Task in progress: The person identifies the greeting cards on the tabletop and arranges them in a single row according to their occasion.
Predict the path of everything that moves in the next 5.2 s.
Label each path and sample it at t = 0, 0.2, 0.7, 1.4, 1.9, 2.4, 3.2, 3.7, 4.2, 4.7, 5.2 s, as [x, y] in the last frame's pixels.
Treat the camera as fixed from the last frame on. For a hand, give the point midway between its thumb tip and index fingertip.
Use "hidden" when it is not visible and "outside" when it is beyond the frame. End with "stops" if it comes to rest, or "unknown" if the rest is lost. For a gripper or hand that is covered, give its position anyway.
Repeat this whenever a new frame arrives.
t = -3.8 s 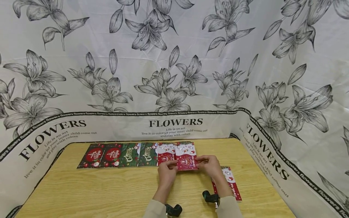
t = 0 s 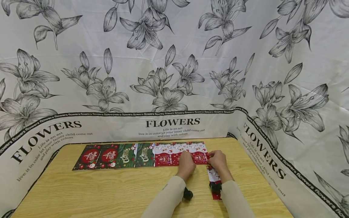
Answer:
red and white Christmas card: [217, 182] [217, 182] [217, 182] [217, 182] [217, 182] [217, 182] [217, 182] [224, 185] [223, 185] [224, 185] [221, 182]
left hand: [197, 163] [198, 163] [198, 162] [200, 163] [205, 161] [208, 166] [215, 170] [215, 170] [213, 171] [212, 172] [210, 167]
right hand: [213, 158] [212, 158] [211, 157] [212, 156] [214, 154] [220, 157] [232, 166] [228, 167] stops

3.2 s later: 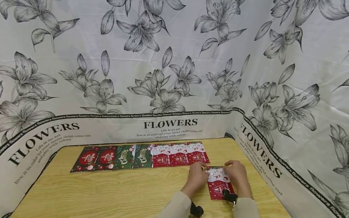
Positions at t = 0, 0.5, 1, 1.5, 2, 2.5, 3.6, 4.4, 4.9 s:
red and white Christmas card: [220, 182] [220, 183] [219, 183] [220, 184] [217, 180] [217, 174] [215, 162] [206, 152] [206, 150]
left hand: [213, 170] [213, 170] [211, 171] [210, 172] [207, 167] [211, 170] [210, 171] [204, 160] [204, 159]
right hand: [230, 166] [226, 167] [224, 167] [225, 166] [224, 165] [227, 159] [230, 155] [220, 158] [220, 157]

